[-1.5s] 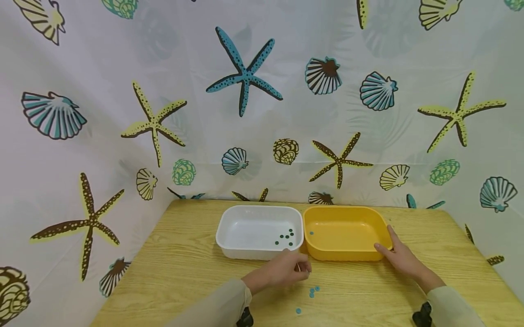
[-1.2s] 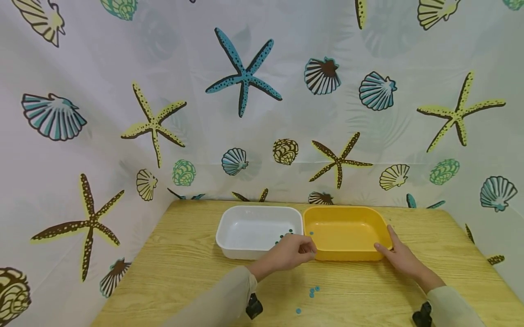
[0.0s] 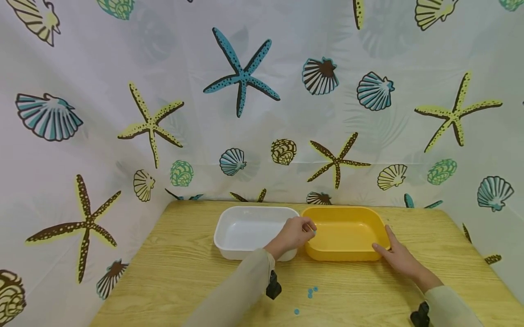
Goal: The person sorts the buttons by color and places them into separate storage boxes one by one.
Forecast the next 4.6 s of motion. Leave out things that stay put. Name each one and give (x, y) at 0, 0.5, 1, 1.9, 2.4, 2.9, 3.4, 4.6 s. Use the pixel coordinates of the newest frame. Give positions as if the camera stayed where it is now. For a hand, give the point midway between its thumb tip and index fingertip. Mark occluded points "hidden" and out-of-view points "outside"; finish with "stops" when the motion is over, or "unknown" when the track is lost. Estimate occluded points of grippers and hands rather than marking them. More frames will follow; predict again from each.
left hand: (297, 225) (297, 222) (296, 222) (296, 221) (295, 230) (291, 260) (284, 286) (282, 294)

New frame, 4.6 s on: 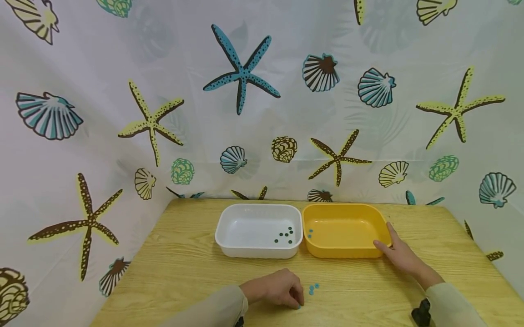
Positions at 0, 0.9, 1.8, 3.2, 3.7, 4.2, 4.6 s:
left hand: (283, 291) (279, 280) (287, 249) (302, 225) (305, 222) stops

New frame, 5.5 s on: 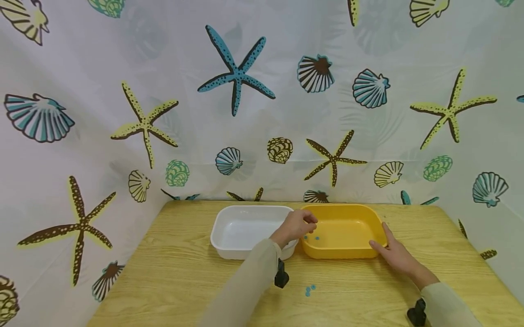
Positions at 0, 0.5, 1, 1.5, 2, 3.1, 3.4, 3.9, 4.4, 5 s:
left hand: (298, 218) (299, 234) (293, 255) (288, 270) (289, 276) (287, 274) (285, 274) (286, 270) (293, 254) (297, 234)

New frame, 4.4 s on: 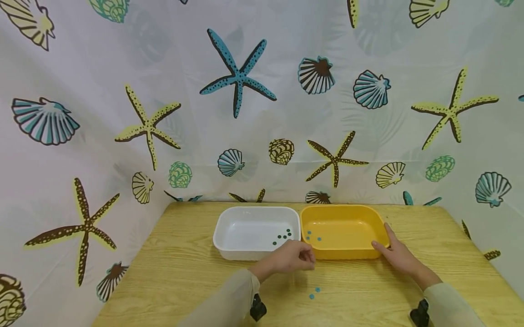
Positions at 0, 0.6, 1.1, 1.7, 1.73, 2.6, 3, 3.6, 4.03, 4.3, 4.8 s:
left hand: (295, 255) (299, 234) (296, 215) (298, 216) (298, 216) (302, 215) (301, 214) (299, 213) (300, 215) (303, 224) (302, 246)

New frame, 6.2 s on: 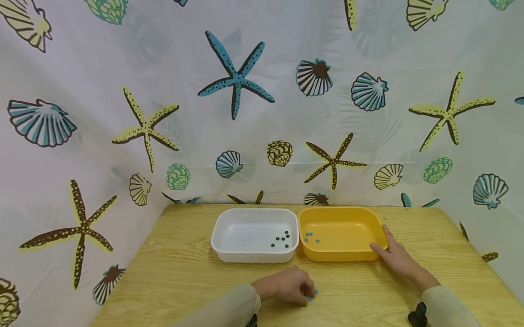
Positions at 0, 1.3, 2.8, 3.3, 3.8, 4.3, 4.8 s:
left hand: (292, 287) (283, 278) (297, 227) (303, 219) (306, 221) (311, 219) (313, 218)

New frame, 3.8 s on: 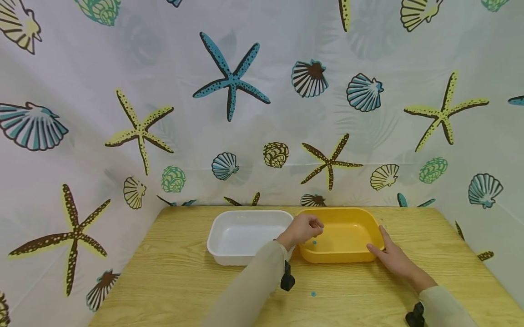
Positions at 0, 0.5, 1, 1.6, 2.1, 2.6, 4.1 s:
left hand: (303, 223) (308, 220) (310, 220) (305, 218) (299, 228) (297, 251) (294, 281)

